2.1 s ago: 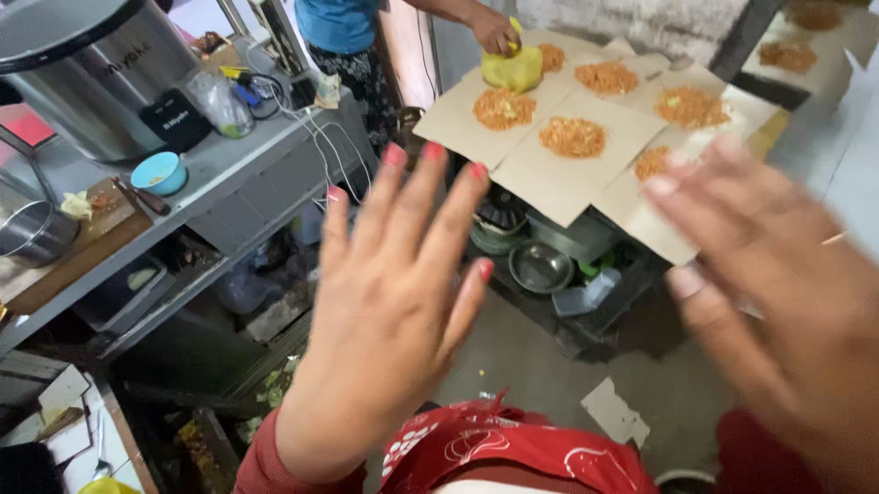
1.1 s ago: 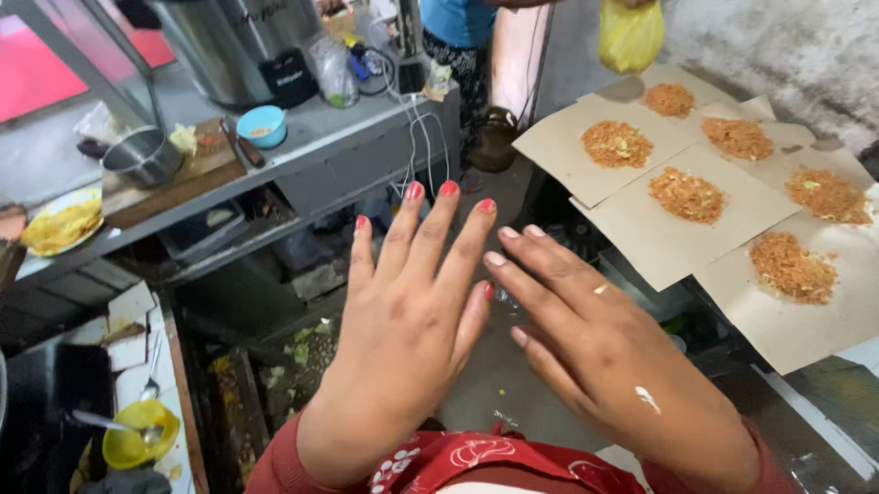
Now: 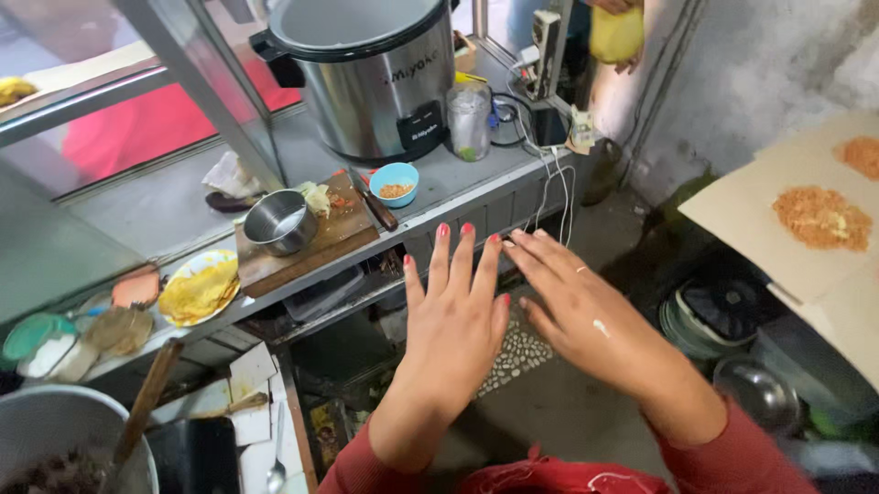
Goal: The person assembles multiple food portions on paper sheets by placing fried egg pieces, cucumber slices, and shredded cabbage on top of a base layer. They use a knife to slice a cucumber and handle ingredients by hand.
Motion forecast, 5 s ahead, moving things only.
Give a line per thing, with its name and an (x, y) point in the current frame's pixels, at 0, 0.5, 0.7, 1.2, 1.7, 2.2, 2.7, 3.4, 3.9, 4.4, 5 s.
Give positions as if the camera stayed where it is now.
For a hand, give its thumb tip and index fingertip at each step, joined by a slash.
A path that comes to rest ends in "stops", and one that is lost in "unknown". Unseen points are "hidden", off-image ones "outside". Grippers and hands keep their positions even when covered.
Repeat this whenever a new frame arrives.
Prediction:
folded banknotes: (581, 130) (581, 130) (581, 130) (564, 137) (639, 161) (872, 385) outside outside outside outside outside
left hand: (504, 302)/(490, 237) (512, 231)/(510, 185) (533, 212)/(533, 177) (545, 184)/(542, 182) (606, 191)/(616, 190) (804, 368)/(838, 379) outside outside outside outside outside
right hand: (527, 307)/(514, 245) (542, 225)/(542, 193) (561, 208)/(562, 192) (559, 181)/(558, 160) (638, 192)/(634, 184) (871, 408)/outside outside outside outside outside outside

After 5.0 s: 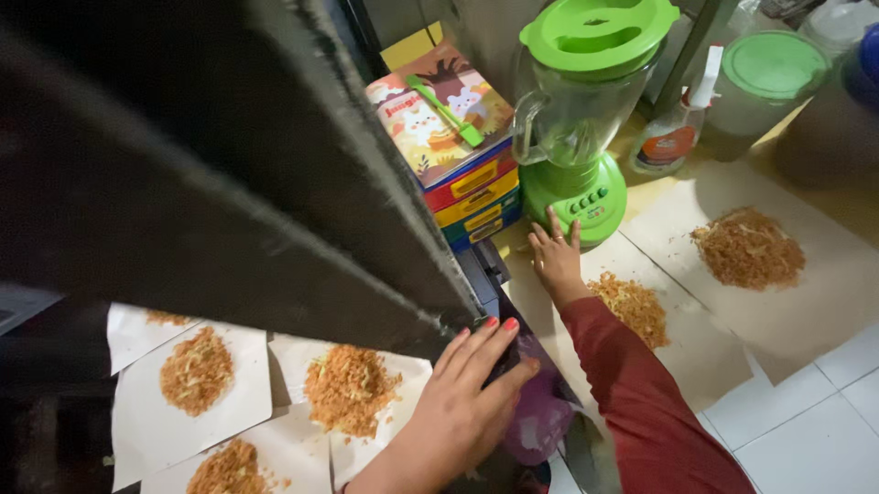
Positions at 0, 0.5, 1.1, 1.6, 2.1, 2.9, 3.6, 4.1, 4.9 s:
folded banknotes: (486, 187) (486, 217) (469, 170) hidden hidden hidden hidden hidden hidden
small red plastic drawer: (472, 180) (472, 180) (449, 229) hidden hidden hidden hidden hidden hidden
left hand: (511, 399)/(532, 364) (518, 415)/(542, 375) (508, 417)/(537, 382) (476, 394)/(484, 356) outside/(164, 441) outside outside outside outside
right hand: (538, 248)/(533, 235) (500, 217)/(495, 216) (483, 179)/(485, 180) (481, 248)/(473, 225) (322, 430)/(297, 369) (24, 442)/outside outside outside outside

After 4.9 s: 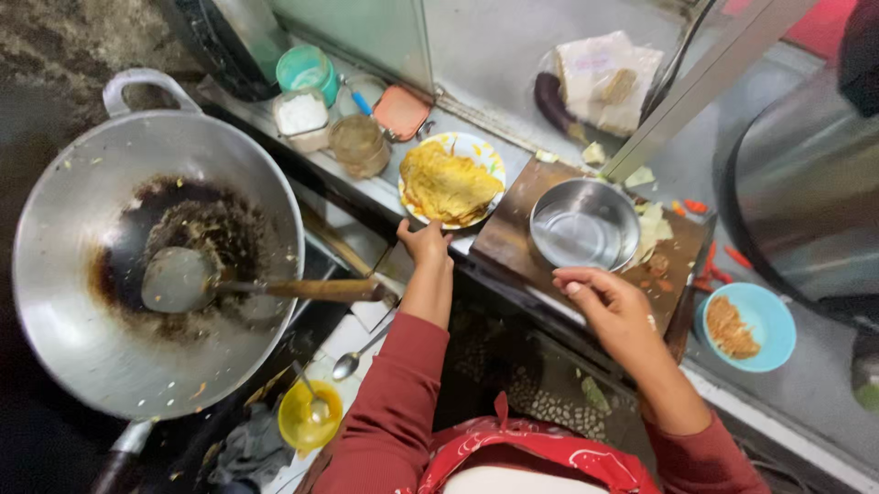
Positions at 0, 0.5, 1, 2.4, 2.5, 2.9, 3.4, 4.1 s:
floral plate of fried eggs: (452, 181) (423, 172) (337, 158) (337, 158) (337, 158) (337, 158) (337, 158) (312, 99)
left hand: (438, 222)/(408, 219) (432, 216)/(408, 192) (436, 236)/(411, 214) outside/(214, 2) (232, 15)/(225, 17) (320, 22)/(293, 17) (372, 185)/(359, 183) (397, 167)/(384, 152)
right hand: (572, 288)/(560, 277) (534, 228)/(524, 215) outside (477, 154)/(480, 136) (453, 197)/(454, 181) (416, 149)/(416, 116) (392, 184)/(394, 141) (428, 236)/(433, 207)

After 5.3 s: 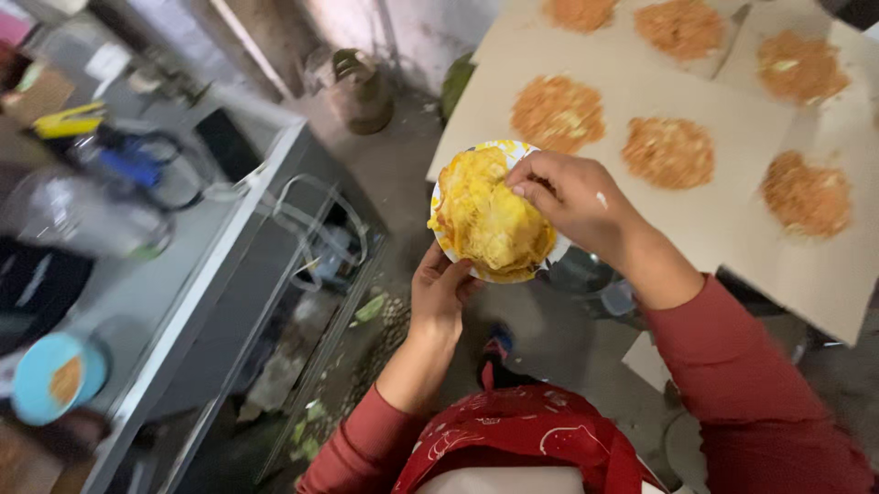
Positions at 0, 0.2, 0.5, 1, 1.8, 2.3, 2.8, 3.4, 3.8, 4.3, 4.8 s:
floral plate of fried eggs: (497, 211) (522, 160) (485, 84) outside outside outside outside outside outside outside outside
fried egg piece: (497, 209) (585, 134) (568, 115) (569, 120) (572, 129) stops
fried egg piece: hidden hidden hidden (517, 65) outside (570, 28) outside stops
fried egg piece: hidden hidden hidden hidden hidden (482, 63) (534, 29) (568, 14) outside (593, 49) outside
left hand: (464, 261)/(462, 234) (474, 224)/(469, 203) (432, 192)/(422, 168) (475, 130)/(473, 106) (481, 101)/(482, 84) (451, 94)/(452, 82) (493, 90)/(494, 74) (511, 97)/(516, 84) (526, 90)/(530, 77) (543, 88)/(548, 74) (552, 88)/(560, 71)
right hand: (518, 187)/(512, 180) (581, 119)/(571, 115) (569, 96)/(563, 93) (531, 85)/(532, 80) (617, 7)/outside (590, 25)/(596, 25) (549, 55)/(556, 51) (579, 41)/(583, 26) (622, 26)/(626, 18) (595, 78)/(588, 62) (666, 16)/(667, 12)

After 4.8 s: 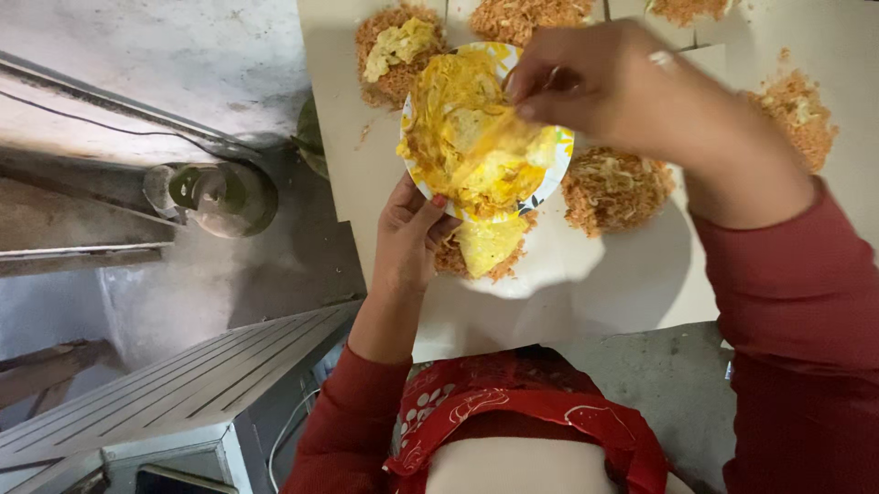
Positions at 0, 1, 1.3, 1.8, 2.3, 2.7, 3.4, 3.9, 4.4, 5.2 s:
floral plate of fried eggs: (488, 132) (485, 145) (530, 163) (559, 174) (637, 146) (654, 117) (686, 177) (588, 156) (428, 155) (516, 137)
fried egg piece: (497, 144) (606, 192) hidden hidden hidden (584, 229) stops
fried egg piece: hidden (482, 162) (516, 169) (551, 173) (735, 131) (793, 200) (732, 190) stops
fried egg piece: hidden hidden hidden hidden (597, 99) (594, 87) (650, 153) (608, 143) (522, 32) (510, 25)
fried egg piece: hidden hidden hidden hidden hidden hidden hidden hidden (438, 148) (522, 130)
left hand: (440, 195)/(434, 156) (440, 210)/(432, 171) (476, 218)/(469, 176) (500, 225)/(493, 176) (574, 191)/(573, 166) (602, 179)/(591, 137) (631, 234)/(625, 193) (547, 226)/(537, 190) (409, 224)/(387, 190) (482, 199)/(474, 166)
right hand: (528, 106)/(526, 92) (633, 139)/(638, 121) (557, 173)/(551, 145) (579, 163)/(581, 149) (826, 89)/(821, 79) (845, 171)/(833, 163) (689, 118)/(672, 87) (646, 92)/(627, 87) outside (536, 130)/(532, 111)

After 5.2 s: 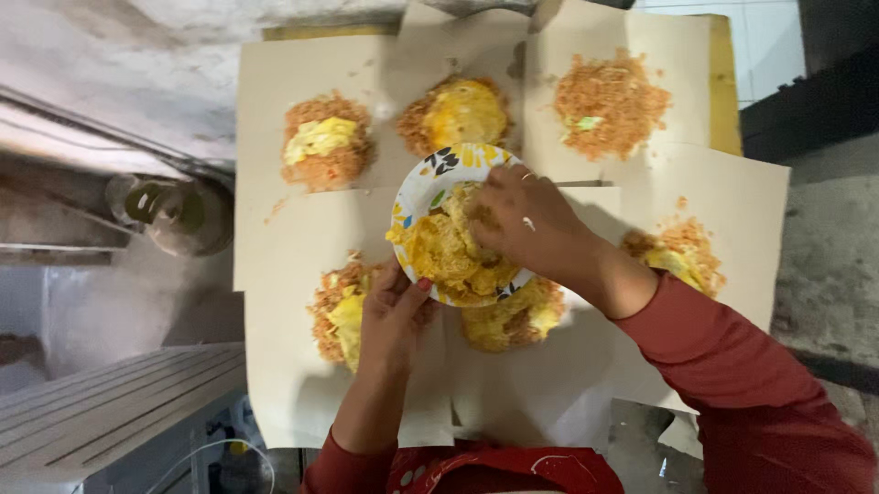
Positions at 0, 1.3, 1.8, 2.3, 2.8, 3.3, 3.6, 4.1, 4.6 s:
floral plate of fried eggs: (464, 225) (525, 202) (462, 206) (427, 227) (430, 241) (489, 237) (522, 244) (581, 265) (504, 242)
fried egg piece: (470, 220) (536, 198) (471, 201) (436, 219) (438, 233) (500, 231) (535, 249) (571, 273) (636, 145)
left hand: (426, 280)/(423, 246) (493, 264)/(474, 226) (443, 276)/(421, 243) (407, 297)/(387, 265) (405, 305)/(385, 269) (457, 298)/(450, 267) (486, 306)/(473, 262) (525, 310)/(521, 266) (465, 308)/(457, 267)
right hand: (478, 227)/(476, 208) (655, 149)/(662, 117) (682, 89)/(676, 87) (516, 74)/(493, 62) (487, 54)/(484, 45) (521, 239)/(512, 217) (546, 248)/(543, 231) (558, 278)/(552, 263) (668, 121)/(664, 97)

